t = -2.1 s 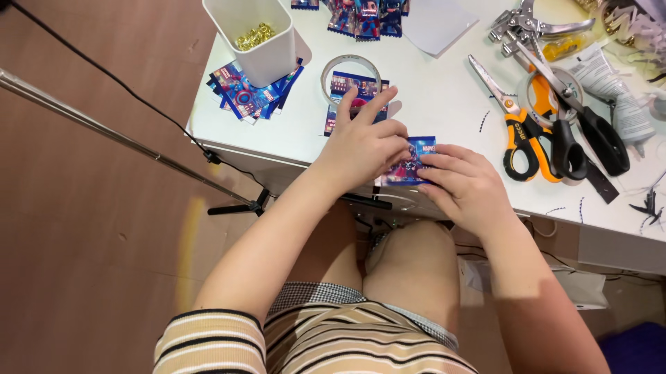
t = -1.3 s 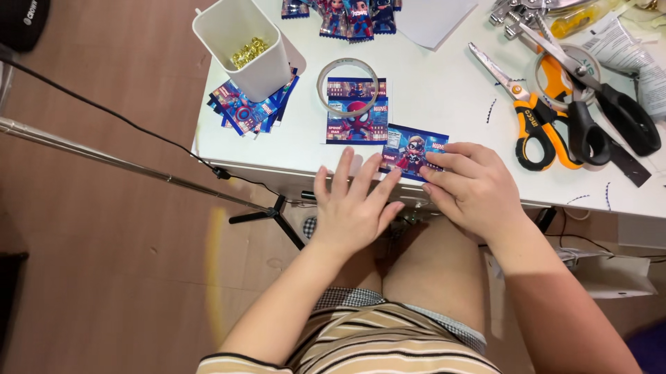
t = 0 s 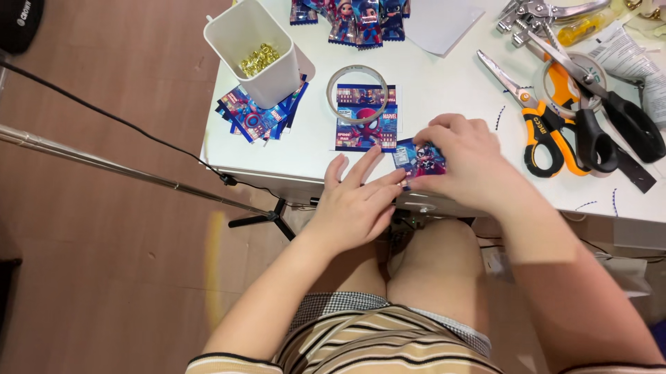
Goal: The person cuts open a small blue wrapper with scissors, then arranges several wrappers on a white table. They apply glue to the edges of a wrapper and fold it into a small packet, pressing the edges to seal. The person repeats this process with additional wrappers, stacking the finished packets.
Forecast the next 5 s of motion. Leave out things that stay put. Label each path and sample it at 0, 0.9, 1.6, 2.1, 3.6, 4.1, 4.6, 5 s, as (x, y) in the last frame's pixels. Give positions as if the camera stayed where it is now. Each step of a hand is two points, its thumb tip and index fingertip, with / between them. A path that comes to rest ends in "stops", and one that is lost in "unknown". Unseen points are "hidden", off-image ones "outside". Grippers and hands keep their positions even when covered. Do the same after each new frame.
left hand: (393, 203)/(398, 190) (388, 195)/(401, 191) (395, 198)/(395, 194) (392, 195)/(394, 194) (393, 190)/(394, 196) stops
right hand: (411, 186)/(418, 141) (441, 172)/(457, 118) (404, 198)/(404, 164) (449, 185)/(450, 158) (416, 184)/(424, 186) (420, 184)/(431, 181) stops

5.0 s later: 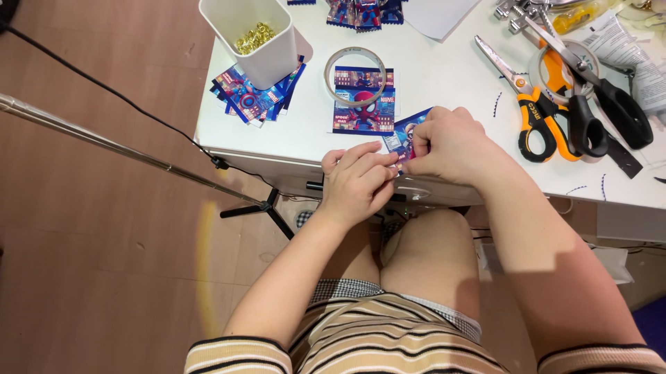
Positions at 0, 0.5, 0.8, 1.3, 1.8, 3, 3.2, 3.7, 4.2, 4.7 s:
left hand: (392, 171)/(391, 178) (391, 171)/(390, 178) (391, 171)/(391, 179) (390, 171)/(391, 178) (392, 171)/(391, 177) (396, 173)/(390, 164) (392, 173)/(390, 165) (396, 173)/(403, 158) stops
right hand: (412, 168)/(427, 163) (411, 165)/(429, 160) (411, 164)/(428, 161) (408, 164)/(430, 160) (406, 168)/(422, 161) (406, 157)/(421, 150) (406, 156)/(420, 151) (424, 154)/(435, 150) (444, 152)/(455, 147) (424, 153)/(439, 150)

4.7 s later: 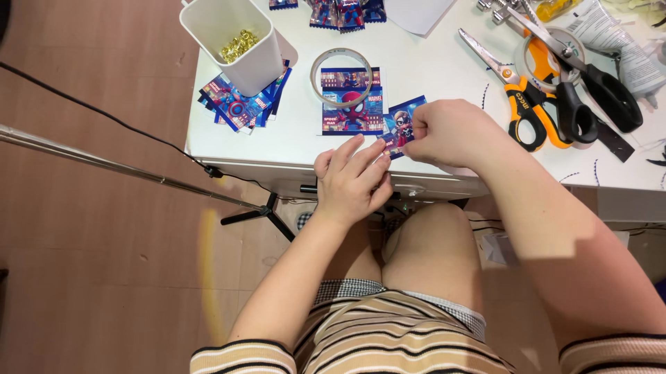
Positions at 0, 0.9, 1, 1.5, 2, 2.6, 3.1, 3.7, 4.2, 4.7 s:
right hand: (414, 150)/(428, 147) (422, 148)/(444, 144) (430, 145)/(453, 142) (449, 137)/(470, 138) (433, 144)/(454, 146) (387, 169)/(386, 139) (411, 179)/(419, 147) (438, 137)/(448, 138) (418, 145)/(441, 83) (444, 133)/(455, 81)

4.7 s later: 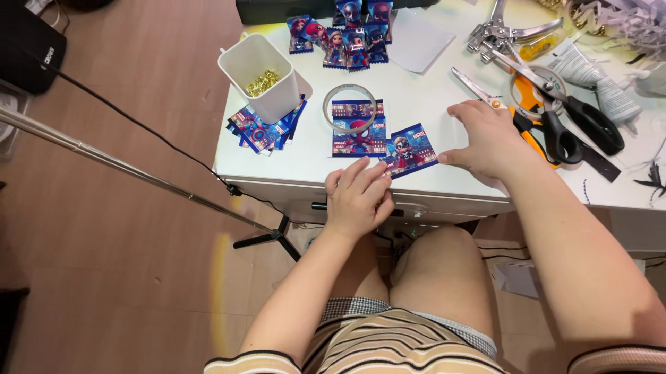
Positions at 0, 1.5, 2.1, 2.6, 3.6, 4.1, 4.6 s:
blue Thor wrapper: (408, 152) (413, 171) (433, 210) (425, 165) (423, 158) stops
left hand: (385, 191)/(389, 182) (389, 190)/(389, 188) (356, 221)/(376, 203) (415, 173)/(407, 154) (431, 182)/(402, 143) (429, 184)/(404, 140) (432, 190)/(418, 152)
right hand: (442, 157)/(450, 112) (433, 194)/(431, 193) (468, 247)/(466, 252) (427, 189)/(434, 193) (426, 173)/(426, 139) (422, 145)/(430, 134) (426, 141)/(441, 116)

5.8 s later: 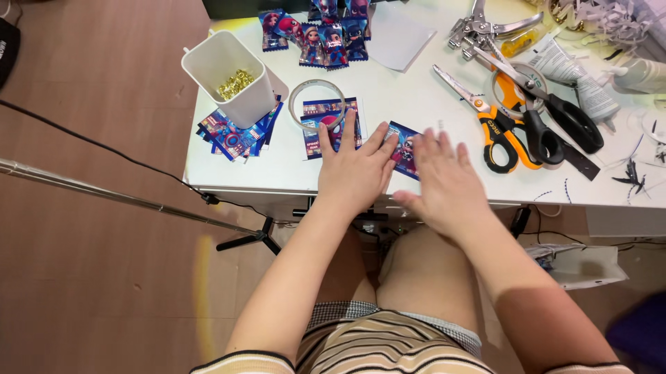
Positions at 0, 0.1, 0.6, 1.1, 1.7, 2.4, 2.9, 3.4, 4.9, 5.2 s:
blue Thor wrapper: (409, 151) (412, 151) (408, 153) (409, 154) (411, 155) (403, 151) (412, 183) (414, 236) (408, 159) (414, 156)
left hand: (392, 159)/(394, 138) (392, 160)/(395, 138) (391, 158)/(380, 162) (390, 155)/(390, 133) (399, 163)/(393, 141) (400, 167)/(394, 142) (365, 161)/(368, 153) (397, 240)/(393, 204) (391, 160)/(405, 143) (399, 155)/(394, 148)
right hand: (387, 196)/(417, 137) (424, 158)/(446, 123) (503, 114)/(494, 98) (479, 107)/(477, 101) (430, 139)/(449, 105) (399, 168)/(410, 123) (426, 201)/(416, 179) (439, 240)/(420, 234) (519, 120)/(515, 104) (535, 50)/(522, 38)

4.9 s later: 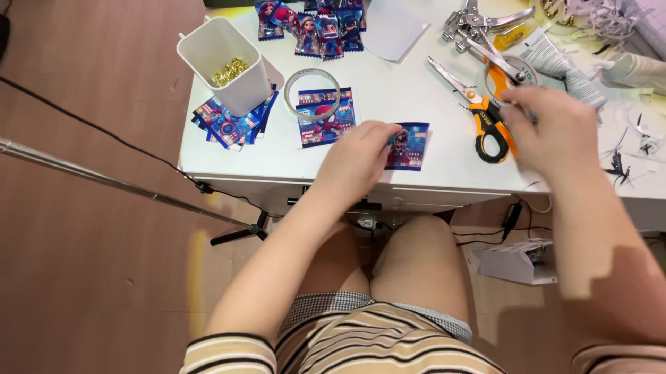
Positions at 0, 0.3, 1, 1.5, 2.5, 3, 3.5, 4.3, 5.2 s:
small yellow glue bottle: (514, 36) (511, 38) (509, 18) (417, 117) (444, 113) (446, 114) (465, 111) (443, 122) (431, 129)
small translucent glue cap: hidden hidden (486, 50) (393, 136) (431, 96) (417, 92) hidden hidden hidden
left hand: (384, 148)/(399, 131) (393, 144)/(387, 137) (392, 146)/(388, 132) (404, 146)/(387, 130) (431, 108)/(420, 75) (409, 80)/(405, 93) (415, 133)/(408, 132) (392, 136)/(390, 132) (386, 121)/(383, 127)
right hand: (510, 110)/(505, 94) (526, 43)/(513, 31) (526, 5)/outside (437, 104)/(434, 96) (466, 108)/(446, 113) (464, 109)/(448, 108) (483, 108)/(458, 110) (467, 116)/(465, 108) (458, 124)/(461, 116)

